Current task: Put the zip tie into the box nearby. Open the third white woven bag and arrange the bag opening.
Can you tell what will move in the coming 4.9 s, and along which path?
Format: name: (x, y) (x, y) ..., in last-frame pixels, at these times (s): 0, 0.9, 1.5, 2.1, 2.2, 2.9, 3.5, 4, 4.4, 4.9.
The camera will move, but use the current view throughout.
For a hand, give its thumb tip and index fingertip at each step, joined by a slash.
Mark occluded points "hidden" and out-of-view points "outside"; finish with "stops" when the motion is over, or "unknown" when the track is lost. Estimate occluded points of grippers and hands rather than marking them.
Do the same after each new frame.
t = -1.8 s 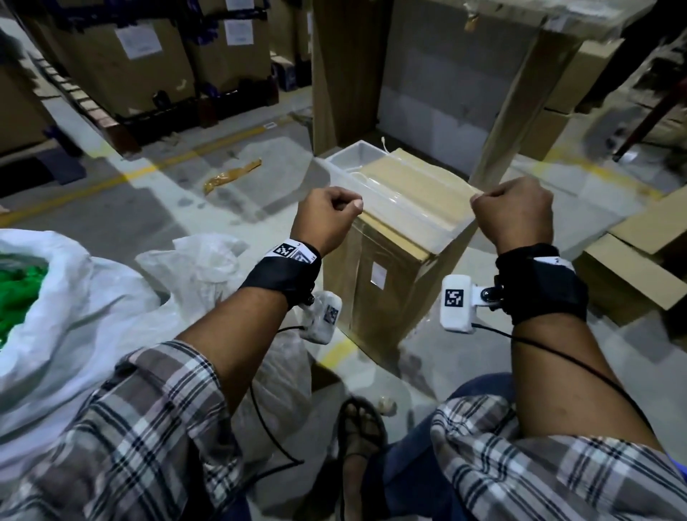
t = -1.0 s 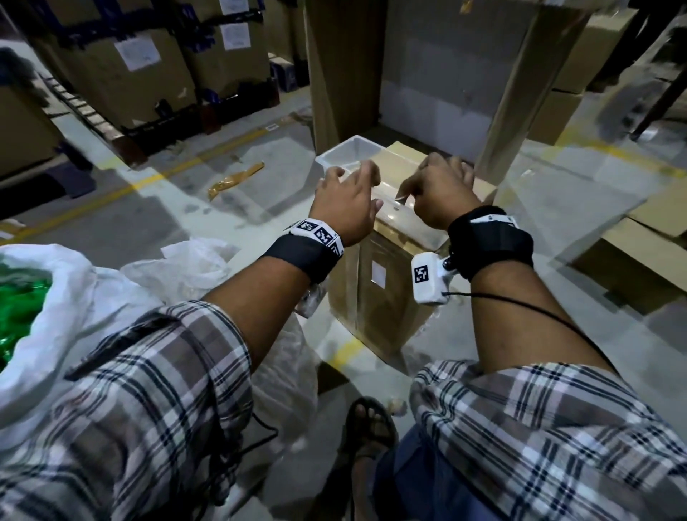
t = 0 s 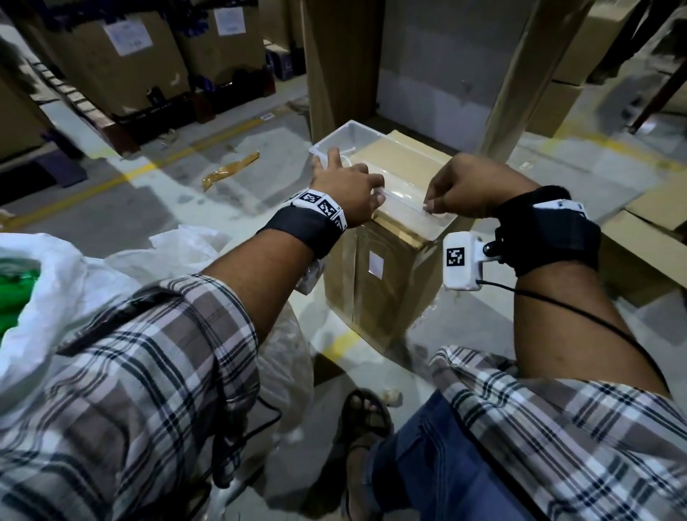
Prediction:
white woven bag of clear plastic pieces: (263, 354) (263, 354) (263, 354) (251, 338) (250, 336) (249, 339) (253, 335) (243, 320) (234, 296) (240, 300)
left hand: (384, 196)/(379, 187) (386, 190)/(384, 179) (203, 201)/(211, 199) (97, 290)/(104, 262) (91, 283)/(110, 273) (121, 298)/(126, 281) (145, 323)/(152, 303) (104, 307)/(99, 298) (85, 289)/(96, 286) (94, 296)/(100, 264)
right hand: (426, 206)/(429, 210) (428, 185)/(421, 187) (262, 202)/(256, 200) (176, 281)/(180, 274) (165, 271)/(173, 273) (170, 322)/(182, 308) (218, 303)/(227, 301) (203, 293)/(159, 264) (217, 272)/(211, 256) (208, 265)/(173, 249)

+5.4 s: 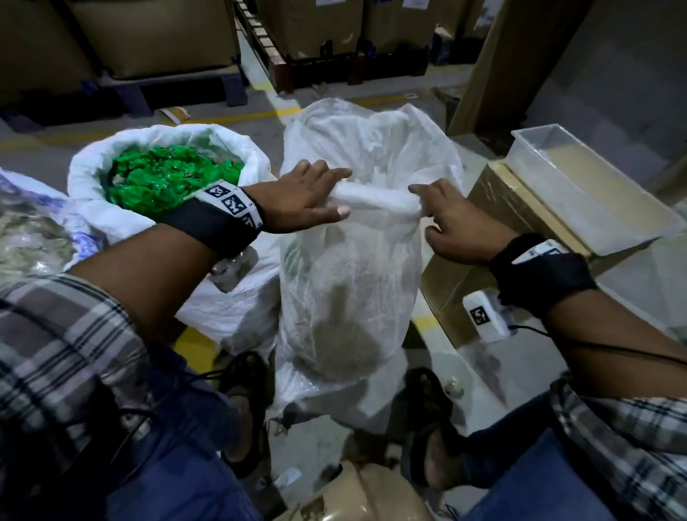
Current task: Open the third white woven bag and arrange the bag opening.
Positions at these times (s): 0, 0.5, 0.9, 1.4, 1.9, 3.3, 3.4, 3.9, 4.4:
white woven bag of clear plastic pieces: (354, 252) (347, 252) (347, 254) (347, 238) (349, 238) (361, 260) (351, 267) (351, 281) (348, 292)
left hand: (341, 212)/(344, 181) (301, 199)/(302, 188) (303, 193)/(303, 187) (313, 186)/(317, 187) (319, 179)/(313, 161) (320, 215)/(325, 210) (311, 211)/(321, 200) (323, 252)/(332, 232) (359, 227)/(365, 173)
right hand: (430, 229)/(414, 195) (417, 236)/(415, 218) (423, 241)/(382, 206) (423, 201)/(425, 197) (431, 198)/(417, 169) (420, 245)/(422, 226) (412, 249)/(411, 230) (412, 230)/(432, 203) (419, 220)/(402, 216)

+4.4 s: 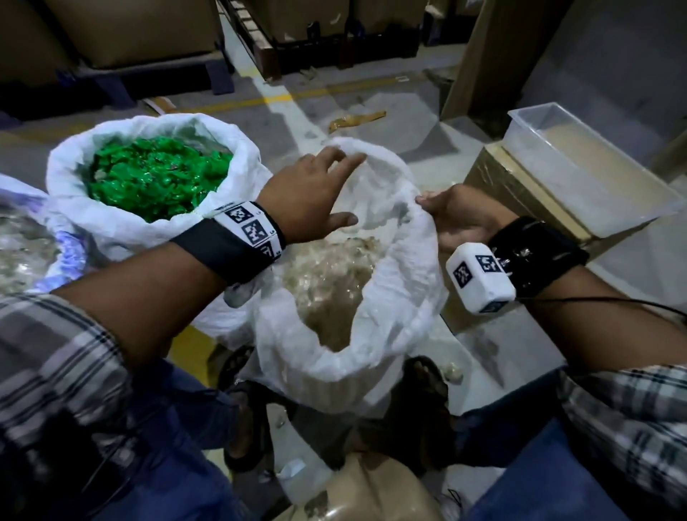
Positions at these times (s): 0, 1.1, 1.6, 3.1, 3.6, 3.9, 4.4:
white woven bag of clear plastic pieces: (346, 285) (345, 302) (347, 304) (349, 282) (369, 259) (360, 256) (362, 256)
left hand: (355, 217)/(358, 160) (339, 190)/(331, 196) (338, 205)/(330, 188) (271, 193)/(273, 189) (292, 191)/(286, 180) (389, 272)/(384, 244) (348, 253)/(360, 240)
right hand: (416, 208)/(399, 205) (421, 234)/(407, 226) (392, 213)/(409, 218) (445, 227)/(440, 223) (417, 222)/(429, 230) (425, 221)/(419, 227) (424, 198)/(423, 210)

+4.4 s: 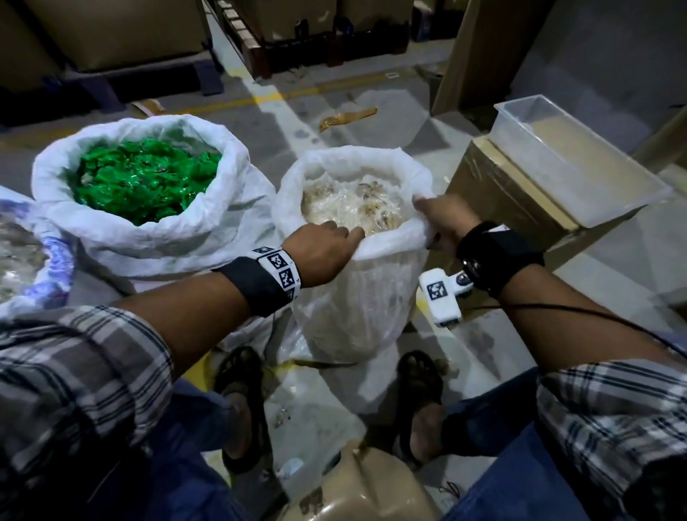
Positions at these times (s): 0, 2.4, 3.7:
white woven bag of clear plastic pieces: (352, 252) (361, 271) (365, 308)
left hand: (337, 250)/(350, 236) (339, 294)/(322, 273) (312, 220)/(291, 226)
right hand: (412, 193)/(411, 205) (449, 213)/(452, 208) (396, 216)/(390, 217)

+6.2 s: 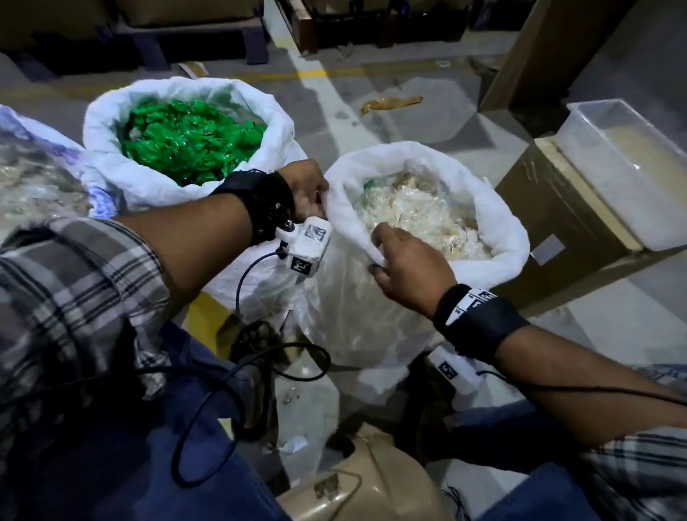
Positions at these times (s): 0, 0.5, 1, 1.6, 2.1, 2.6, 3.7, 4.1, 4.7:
white woven bag of clear plastic pieces: (397, 252) (394, 250) (390, 247) (386, 247) (380, 249) (375, 253) (374, 259) (366, 265) (373, 275)
left hand: (326, 190)/(342, 189) (340, 192)/(320, 203) (306, 198)/(308, 188) (330, 175)/(312, 172) (349, 265)/(362, 238) (342, 251)/(341, 243) (364, 251)/(378, 236) (379, 287)/(385, 255) (403, 314)/(398, 278)
right hand: (370, 269)/(376, 246) (392, 267)/(370, 229) (352, 318)/(336, 265) (401, 276)/(387, 258) (380, 291)/(372, 239) (397, 274)/(391, 238) (459, 240)/(469, 227) (442, 216)/(463, 236) (470, 228)/(468, 218)

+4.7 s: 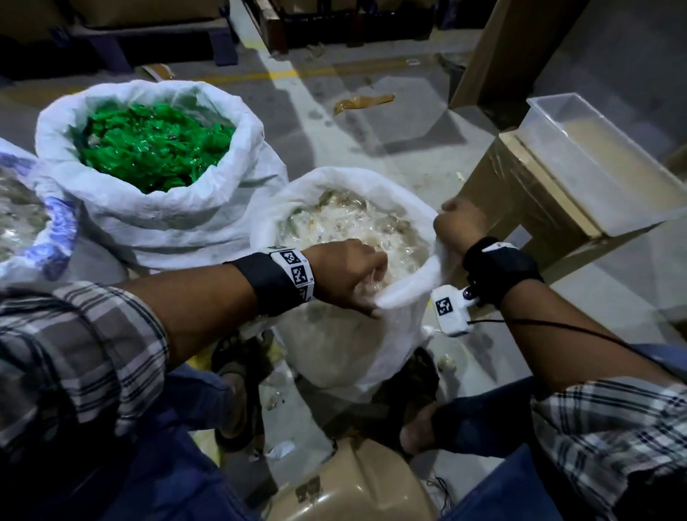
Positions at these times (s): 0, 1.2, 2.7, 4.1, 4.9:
white woven bag of clear plastic pieces: (349, 274) (374, 303) (346, 263) (346, 263) (362, 268)
left hand: (379, 311)/(373, 275) (358, 200)/(335, 226) (294, 217)/(263, 220) (295, 230)/(282, 238) (305, 210)/(316, 174)
right hand: (441, 222)/(439, 213) (387, 207)/(389, 215) (337, 302)/(338, 286) (408, 224)/(434, 204) (440, 226)/(436, 209)

